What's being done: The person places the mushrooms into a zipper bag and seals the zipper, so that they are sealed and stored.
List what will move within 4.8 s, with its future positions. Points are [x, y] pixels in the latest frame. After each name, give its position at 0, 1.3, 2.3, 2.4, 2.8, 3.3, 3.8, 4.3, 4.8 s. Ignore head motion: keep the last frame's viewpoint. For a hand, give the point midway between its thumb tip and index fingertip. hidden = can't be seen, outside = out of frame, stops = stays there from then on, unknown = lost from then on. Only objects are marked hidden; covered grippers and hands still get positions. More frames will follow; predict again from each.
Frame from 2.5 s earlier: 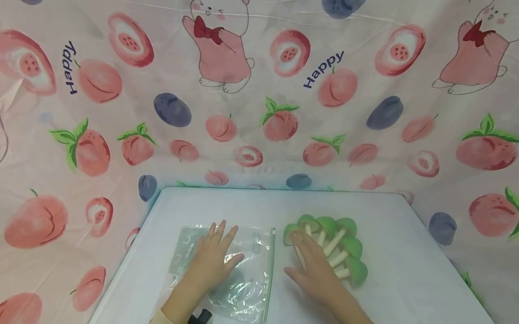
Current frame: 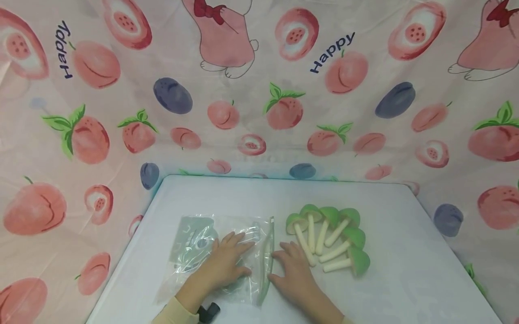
right hand: [271, 263] [272, 263] [272, 263] [272, 263] [271, 263] [271, 260] [270, 248] [272, 245] [273, 244]

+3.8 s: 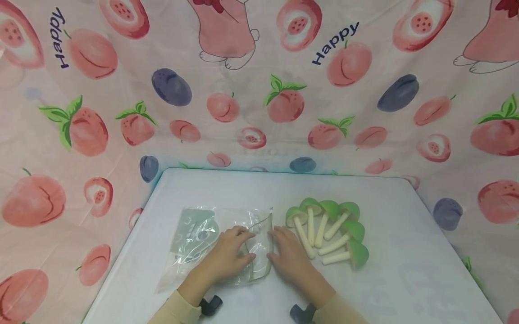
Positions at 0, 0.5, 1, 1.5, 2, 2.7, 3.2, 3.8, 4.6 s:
left hand: [256, 244] [255, 244] [253, 245] [252, 247] [250, 243] [248, 239] [253, 241] [249, 239] [248, 238]

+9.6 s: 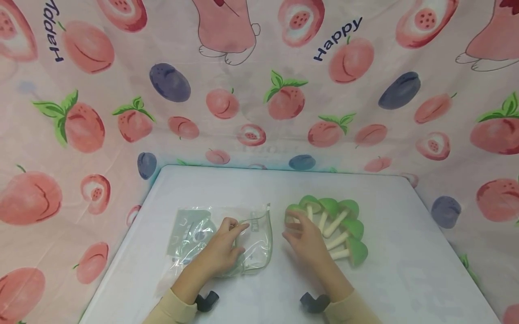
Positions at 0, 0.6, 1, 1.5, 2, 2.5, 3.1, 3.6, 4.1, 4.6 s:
green-capped toy mushroom: [294, 216] [294, 216] [294, 216] [294, 216] [294, 223] [292, 224] [293, 227] [293, 227] [292, 228] [286, 227]
right hand: [287, 221] [300, 212] [304, 209] [304, 207] [300, 205] [296, 209] [294, 212] [296, 212] [296, 214] [292, 214]

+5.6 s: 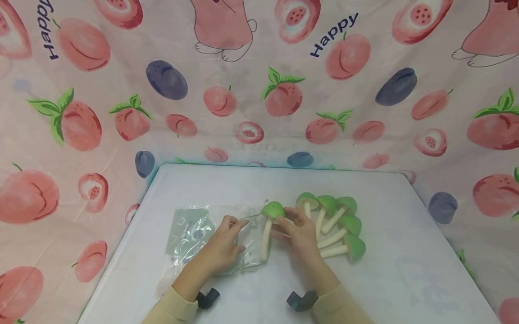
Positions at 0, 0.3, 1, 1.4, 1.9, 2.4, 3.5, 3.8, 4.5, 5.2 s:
green-capped toy mushroom: [269, 223] [265, 226] [262, 231] [261, 232] [260, 234] [259, 234] [254, 232] [251, 233] [248, 231] [245, 231]
right hand: [282, 214] [279, 217] [275, 222] [273, 222] [272, 222] [278, 222] [274, 224] [273, 224] [268, 224] [264, 225]

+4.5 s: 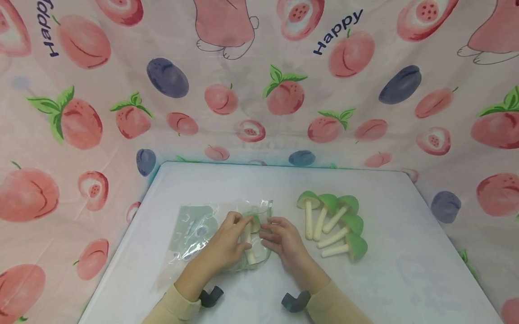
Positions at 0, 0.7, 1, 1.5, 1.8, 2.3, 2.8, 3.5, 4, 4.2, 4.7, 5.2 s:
right hand: [270, 223] [265, 224] [264, 224] [265, 223] [264, 222] [261, 222] [266, 222] [277, 219] [291, 210] [296, 207] [309, 199] [315, 193]

